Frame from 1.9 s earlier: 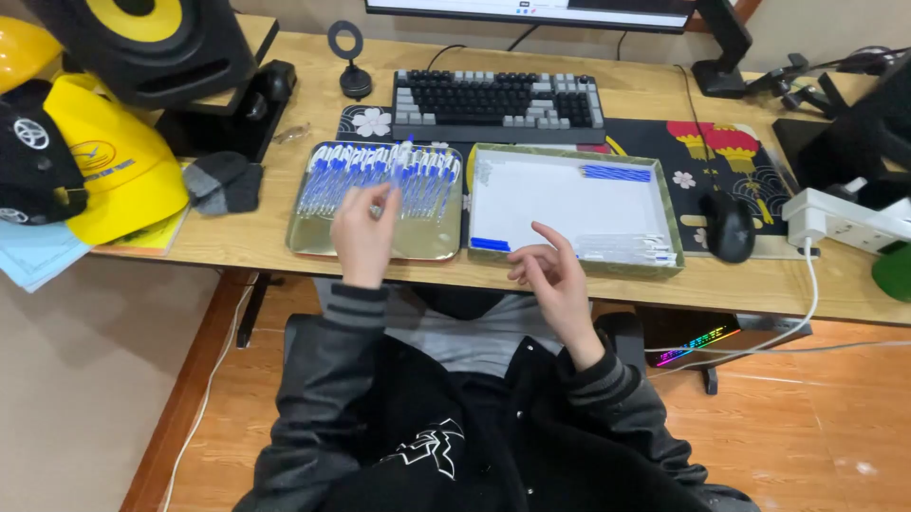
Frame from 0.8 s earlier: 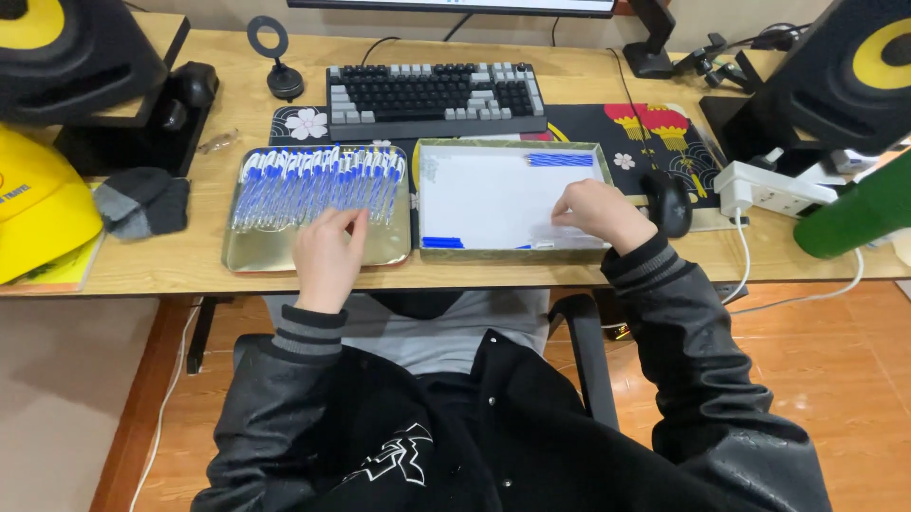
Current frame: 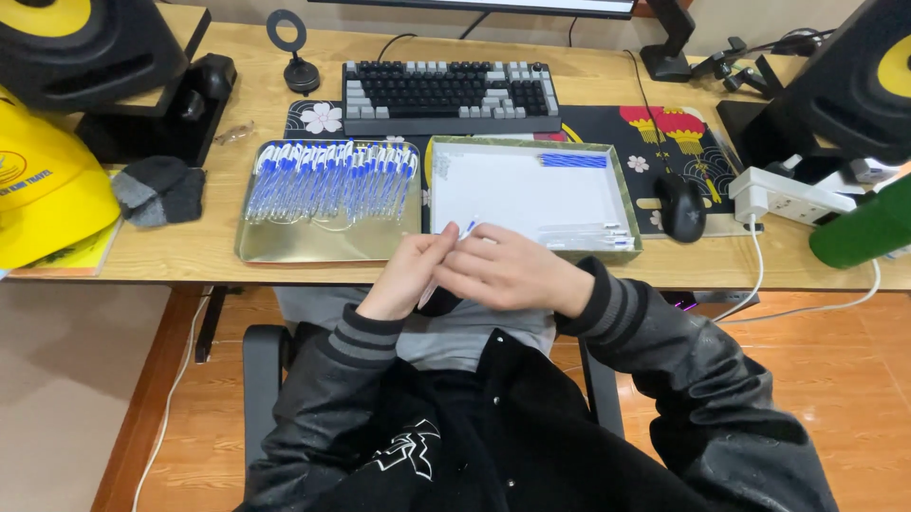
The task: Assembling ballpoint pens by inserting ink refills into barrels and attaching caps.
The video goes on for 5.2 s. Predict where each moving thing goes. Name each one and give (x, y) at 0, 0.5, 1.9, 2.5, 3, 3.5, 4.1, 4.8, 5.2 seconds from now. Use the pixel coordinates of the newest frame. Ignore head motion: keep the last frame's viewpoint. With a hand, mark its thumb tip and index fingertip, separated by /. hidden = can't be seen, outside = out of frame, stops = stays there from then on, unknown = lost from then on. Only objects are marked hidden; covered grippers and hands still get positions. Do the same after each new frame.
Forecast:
clear pen barrel with white clip: (447, 263) (394, 263) (409, 266) (453, 280) (450, 276) (440, 275) stops
left hand: (450, 231)/(459, 261) (395, 241)/(413, 251) (408, 258)/(418, 255) (466, 287)/(460, 275) (460, 284)/(454, 272) (455, 282)/(447, 269) stops
right hand: (444, 282)/(431, 268) (461, 174)/(459, 178) (471, 175)/(461, 160) (472, 266)/(474, 255) (470, 266)/(471, 260) (476, 252)/(468, 236) (573, 179)/(571, 176) (581, 168)/(582, 172) (569, 185)/(572, 179)

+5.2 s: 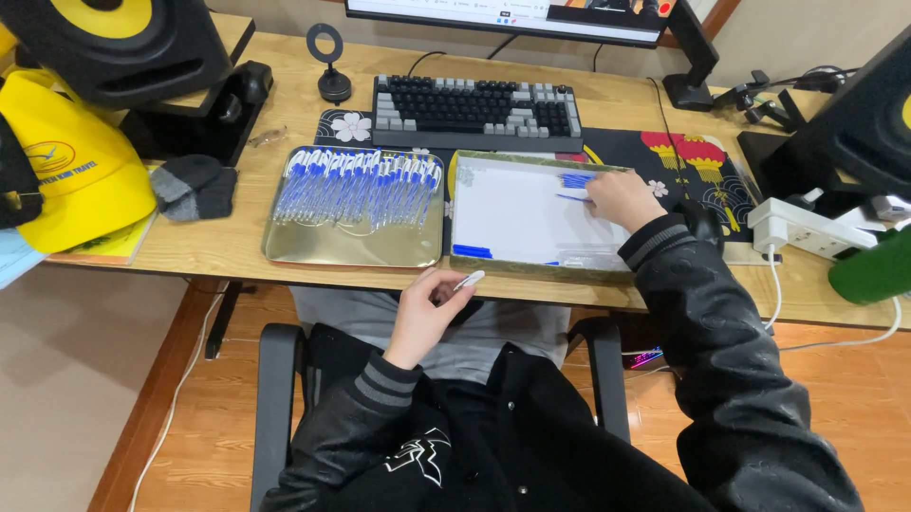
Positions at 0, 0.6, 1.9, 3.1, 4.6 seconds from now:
blue pen push cap: hidden hidden hidden (512, 231) (477, 257)
right hand: (591, 205)/(594, 200) (595, 201)/(582, 188) (499, 227)/(489, 223) (509, 230)/(515, 218) (469, 263)/(470, 247)

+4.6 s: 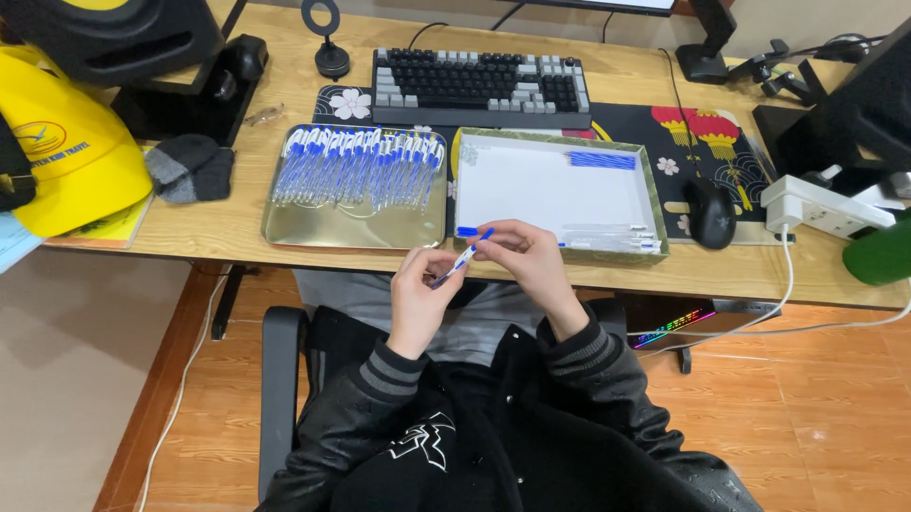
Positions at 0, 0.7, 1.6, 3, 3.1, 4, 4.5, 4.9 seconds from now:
clear pen barrel with white clip: (454, 266) (455, 265) (480, 249) (492, 258) stops
blue pen push cap: (483, 239) (475, 246) (530, 236) (547, 255) stops
left hand: (465, 267)/(455, 260) (464, 267)/(456, 259) (457, 259)/(454, 247) (470, 262)/(471, 254) (470, 262)/(471, 254) (466, 259)/(467, 252) (468, 261)/(469, 253) (473, 265)/(473, 256)
right hand: (474, 244)/(475, 228) (477, 244)/(475, 239) (539, 238)/(526, 229) (502, 265)/(502, 244) (501, 264)/(500, 248) (509, 263)/(558, 222) (509, 262)/(556, 222) (504, 271)/(565, 231)

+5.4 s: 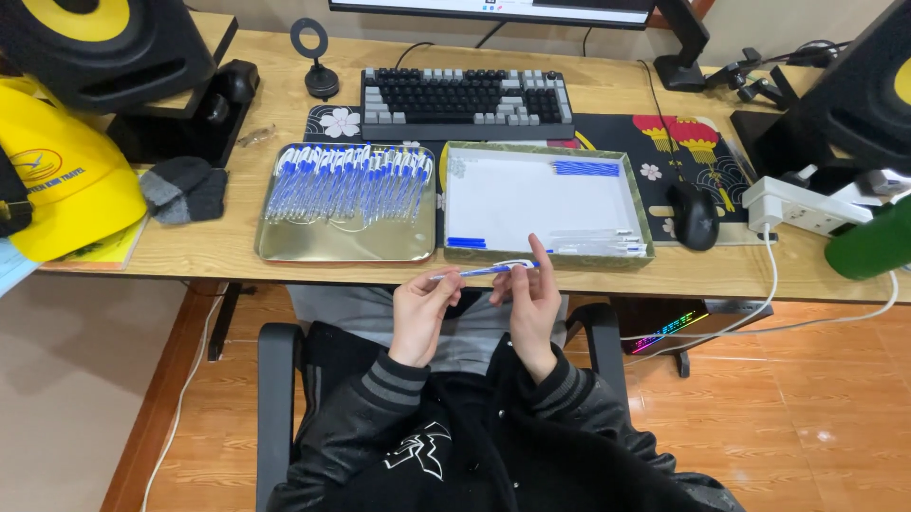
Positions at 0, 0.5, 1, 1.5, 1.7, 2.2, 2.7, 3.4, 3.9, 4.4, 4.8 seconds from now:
clear pen barrel with white clip: (481, 270) (488, 276) (494, 277) (493, 277) (492, 280) (292, 200) hidden hidden hidden hidden hidden
clear pen barrel with white clip: hidden hidden hidden hidden hidden hidden hidden (597, 234) (533, 212) (416, 232) (396, 228)
left hand: (458, 275)/(459, 267) (467, 280)/(468, 271) (468, 282)/(469, 274) (470, 283)/(469, 273) (468, 287)/(469, 273) (326, 212)/(320, 206) (289, 193)/(282, 187) (325, 210)/(328, 207) (436, 249)/(439, 235) (404, 248)/(410, 233) (391, 244)/(391, 232)
right hand: (522, 268)/(536, 235) (508, 269)/(522, 235) (505, 272)/(489, 269) (503, 272)/(489, 270) (495, 277)/(487, 270) (544, 255)/(532, 237) (546, 248)/(532, 237) (586, 231)/(581, 227) (541, 215)/(536, 208) (473, 180)/(473, 170) (478, 173)/(476, 172)

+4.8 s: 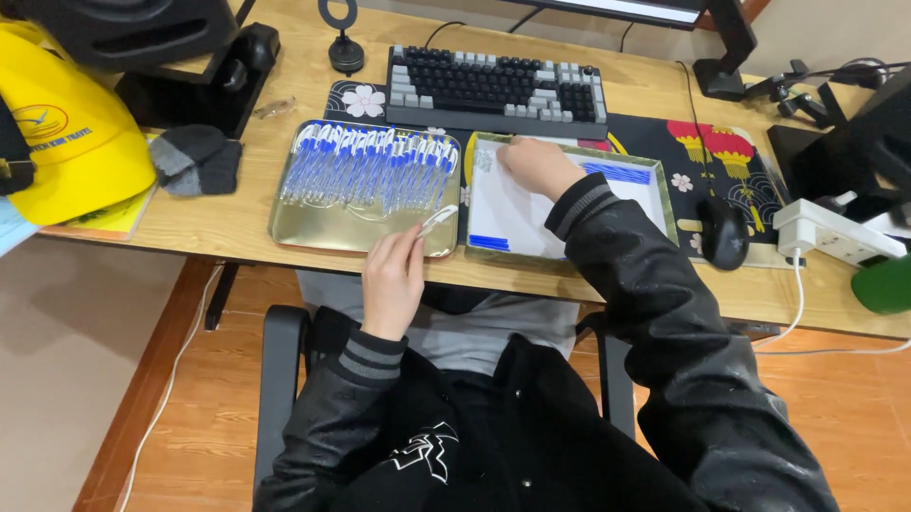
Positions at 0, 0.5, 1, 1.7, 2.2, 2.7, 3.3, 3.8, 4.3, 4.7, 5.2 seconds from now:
clear pen barrel with white clip: (428, 225) (425, 227) (461, 261) (472, 266) (477, 264) (473, 265) stops
blue ink refill: hidden hidden hidden hidden hidden hidden hidden hidden (606, 182) (585, 194) (597, 215)
left hand: (422, 242)/(423, 229) (417, 246)/(419, 227) (467, 271)/(463, 254) (476, 277)/(475, 257) (478, 275)/(477, 257) (477, 277)/(476, 258) (478, 277)/(477, 260) (480, 277)/(478, 262) (482, 279)/(480, 263) (479, 277)/(478, 266) (474, 279)/(479, 262)
right hand: (510, 169)/(507, 167) (514, 173)/(518, 169) (525, 229)/(516, 212) (501, 259)/(501, 250) (504, 257)/(504, 251) (500, 260)/(498, 252) (582, 191)/(579, 188) (627, 185)/(627, 189) (624, 179)/(622, 185) (595, 201)/(599, 197) (606, 207)/(593, 190)

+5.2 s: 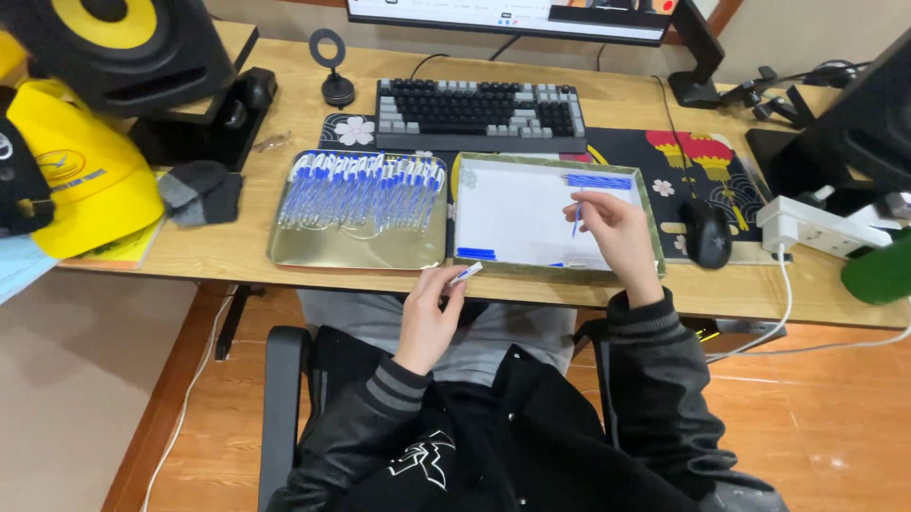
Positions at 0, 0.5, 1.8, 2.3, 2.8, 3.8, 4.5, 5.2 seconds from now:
clear pen barrel with white clip: (460, 277) (460, 295) (457, 288) (453, 289) (452, 291) (447, 278) (447, 277) (437, 283)
blue ink refill: (576, 218) (558, 252) hidden hidden hidden hidden hidden hidden
blue pen push cap: hidden hidden hidden hidden (476, 241) (479, 252) (470, 258) (427, 254)
left hand: (463, 285)/(466, 268) (482, 296)/(468, 290) (476, 287)/(461, 285) (472, 287)/(457, 287) (474, 289)/(457, 288) (454, 281)/(448, 272) (453, 280)/(447, 270) (437, 276)/(425, 238)
right hand: (584, 210)/(570, 195) (553, 258)/(545, 247) (501, 230)/(493, 229) (476, 250)/(471, 247) (481, 249)/(473, 241) (483, 248)/(486, 240) (467, 263)/(470, 255) (694, 202)/(702, 198)

